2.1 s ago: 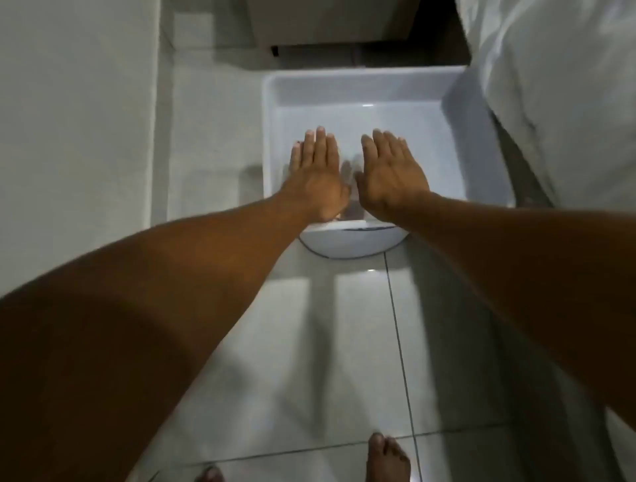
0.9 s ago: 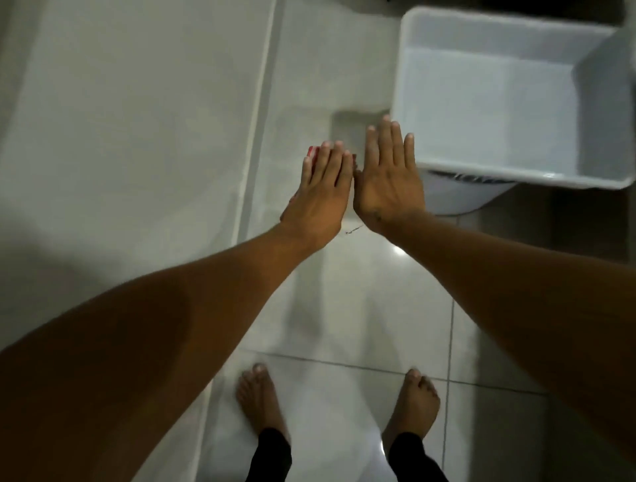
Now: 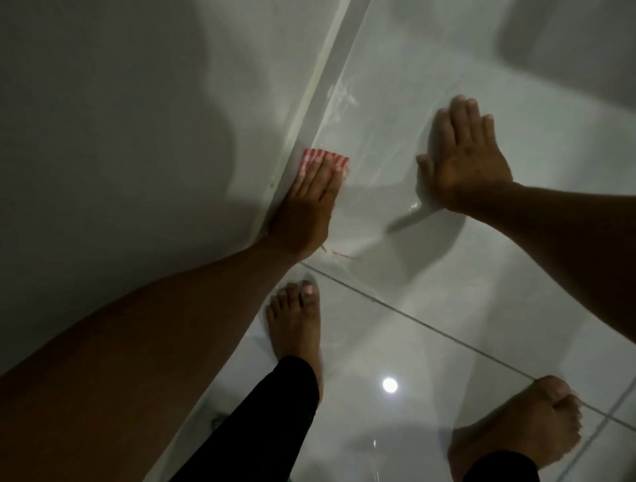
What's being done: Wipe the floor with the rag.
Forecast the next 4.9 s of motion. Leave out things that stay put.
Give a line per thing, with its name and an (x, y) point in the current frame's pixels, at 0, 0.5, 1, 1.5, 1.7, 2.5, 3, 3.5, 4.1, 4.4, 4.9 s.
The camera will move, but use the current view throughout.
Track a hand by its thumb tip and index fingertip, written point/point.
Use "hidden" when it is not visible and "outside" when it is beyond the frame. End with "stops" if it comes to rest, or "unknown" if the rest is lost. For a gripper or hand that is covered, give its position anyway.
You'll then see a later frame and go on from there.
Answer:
red and white checkered rag: (318, 176) (321, 170) (337, 136) (336, 134) (335, 141) (351, 106) (384, 29) outside outside (380, 41) (378, 41)
left hand: (322, 198)/(337, 163) (323, 188)/(336, 155) (326, 159)/(354, 124) (335, 156)/(354, 123) (342, 159)/(354, 127) (354, 130)/(369, 88) (385, 67)/(413, 11) outside (415, 15)/outside (380, 76)/(410, 32) (378, 78)/(410, 35)

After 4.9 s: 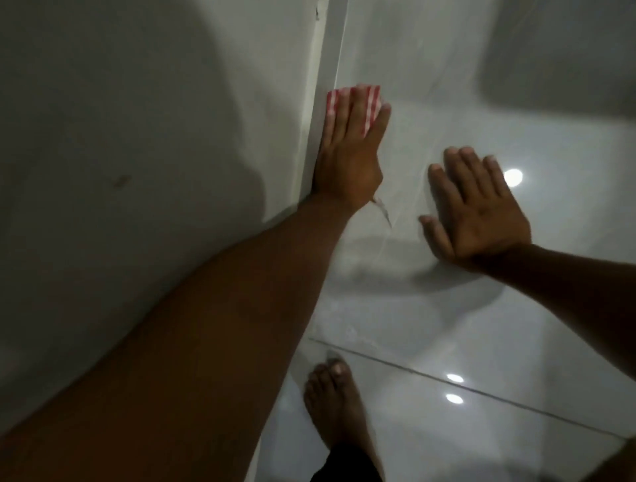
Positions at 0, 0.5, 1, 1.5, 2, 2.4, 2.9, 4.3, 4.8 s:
red and white checkered rag: (351, 116) (330, 237) (340, 184) (351, 115) (362, 75) (366, 76) (368, 12) (357, 84) (369, 7)
left hand: (360, 150)/(382, 102) (345, 259)/(357, 225) (338, 209)/(361, 172) (356, 142)/(374, 97) (358, 112)/(390, 53) (368, 116)/(392, 53) (374, 48)/outside (361, 116)/(379, 59) (371, 54)/outside

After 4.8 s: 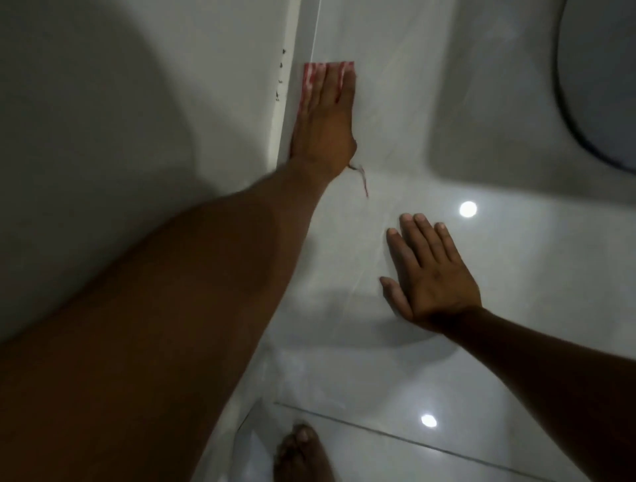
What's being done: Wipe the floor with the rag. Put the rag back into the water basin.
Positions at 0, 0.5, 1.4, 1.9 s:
red and white checkered rag: (326, 88) (294, 295) hidden outside
left hand: (329, 127)/(342, 67) (313, 325)/(314, 284) unknown

